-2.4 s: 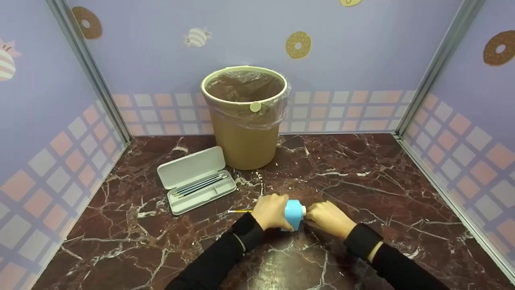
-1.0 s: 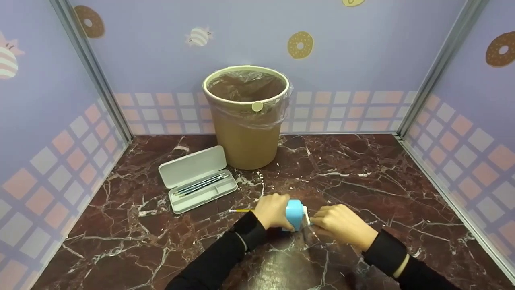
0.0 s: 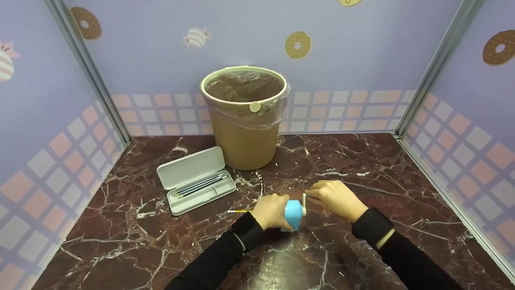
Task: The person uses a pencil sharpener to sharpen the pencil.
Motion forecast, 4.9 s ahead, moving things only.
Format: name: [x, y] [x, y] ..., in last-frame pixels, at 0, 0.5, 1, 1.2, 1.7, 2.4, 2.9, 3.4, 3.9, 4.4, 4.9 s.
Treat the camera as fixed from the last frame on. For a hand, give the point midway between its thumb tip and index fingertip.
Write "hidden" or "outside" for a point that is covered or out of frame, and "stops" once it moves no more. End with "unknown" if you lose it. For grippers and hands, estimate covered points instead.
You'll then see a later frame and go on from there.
right hand: [304, 193] [301, 194] [302, 204] [304, 209] [304, 220] [308, 229] [308, 228] [308, 221] [308, 204] [303, 192] [302, 196]

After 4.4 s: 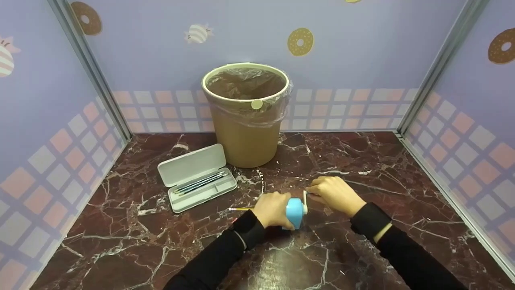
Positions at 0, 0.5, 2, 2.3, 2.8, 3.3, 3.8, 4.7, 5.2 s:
left hand: [287, 213] [287, 213] [287, 213] [286, 213] [286, 213] [287, 214] [289, 211] [251, 209] [248, 208]
right hand: [305, 191] [304, 195] [305, 219] [304, 211] [293, 206] stops

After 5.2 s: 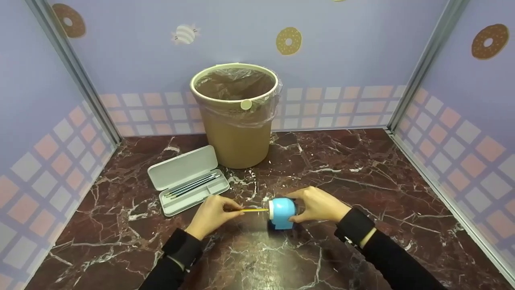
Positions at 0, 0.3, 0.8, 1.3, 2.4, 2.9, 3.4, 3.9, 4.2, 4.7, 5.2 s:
yellow pencil: [249, 210] [248, 210] [247, 211] [246, 210] [245, 211] [245, 211] [244, 211] [242, 212] [242, 212] [241, 212] [230, 211]
left hand: [241, 209] [238, 209] [235, 209] [235, 209] [233, 210] [232, 210] [231, 211] [230, 211] [229, 211] [226, 211] [210, 215]

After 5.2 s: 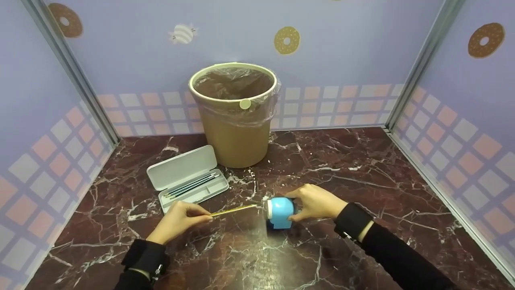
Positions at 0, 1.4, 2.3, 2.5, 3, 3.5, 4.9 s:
yellow pencil: [230, 210] [274, 165] [288, 168] [290, 169] [290, 170] [282, 173] [268, 192]
left hand: [210, 214] [256, 183] [268, 186] [269, 187] [272, 189] [264, 185] [255, 193]
right hand: [283, 207] [282, 205] [278, 184] [277, 180] [277, 179] [276, 179] [275, 187]

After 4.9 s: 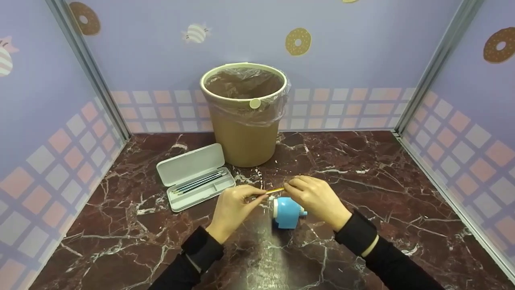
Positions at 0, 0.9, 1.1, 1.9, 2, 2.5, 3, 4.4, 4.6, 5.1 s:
yellow pencil: [275, 191] [270, 194] [263, 194] [263, 188] [264, 187] [263, 185] [246, 178] [197, 185] stops
left hand: [262, 191] [249, 197] [241, 196] [170, 193] [169, 194] [175, 194] [176, 197] stops
right hand: [282, 186] [284, 188] [282, 187] [284, 185] [285, 184] [286, 181] [267, 171] [219, 169] [217, 170] [215, 173]

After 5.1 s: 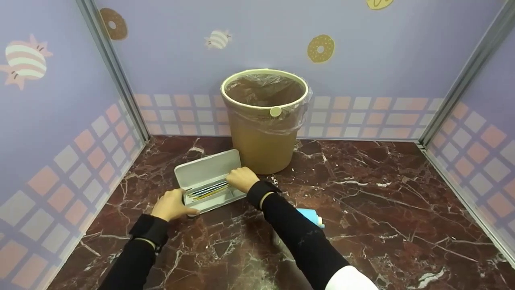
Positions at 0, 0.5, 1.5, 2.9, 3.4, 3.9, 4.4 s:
right hand: [231, 179] [232, 180] [232, 179] [284, 195] [297, 216] stops

